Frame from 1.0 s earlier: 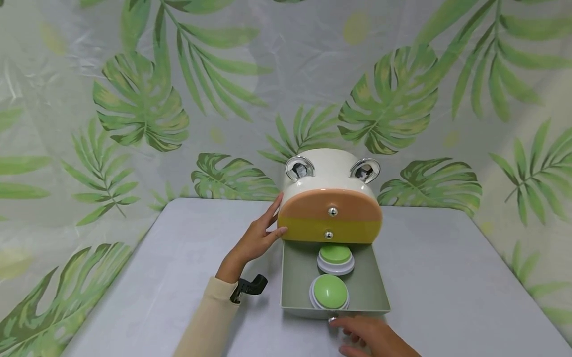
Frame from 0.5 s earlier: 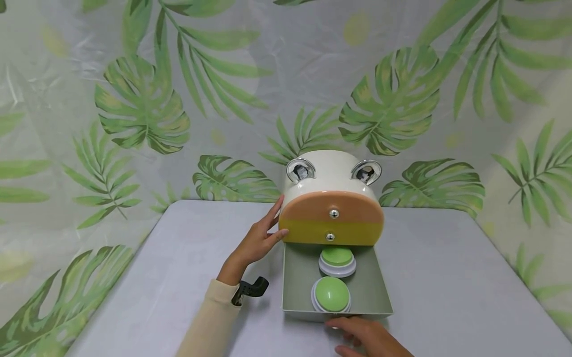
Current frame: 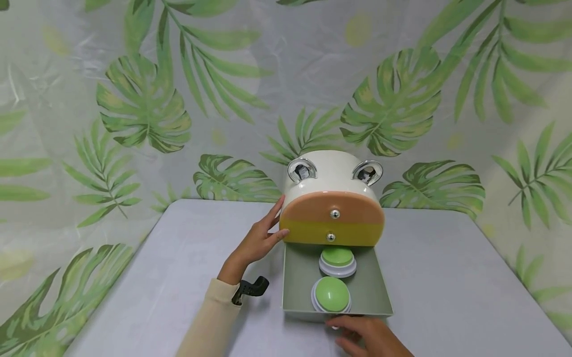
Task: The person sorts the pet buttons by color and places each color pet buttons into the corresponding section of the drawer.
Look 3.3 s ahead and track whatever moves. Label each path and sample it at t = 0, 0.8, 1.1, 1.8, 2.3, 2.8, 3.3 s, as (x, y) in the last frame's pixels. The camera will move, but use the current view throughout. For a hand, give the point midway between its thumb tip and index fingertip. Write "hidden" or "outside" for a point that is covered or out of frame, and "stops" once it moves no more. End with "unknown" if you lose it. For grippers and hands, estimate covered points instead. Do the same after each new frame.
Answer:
grey-green drawer: (335, 284) (334, 278) (335, 275) (333, 267) (330, 262) (329, 258) (329, 255)
right hand: (333, 332) (331, 318) (333, 310) (333, 291) (330, 281) (329, 273) (328, 265)

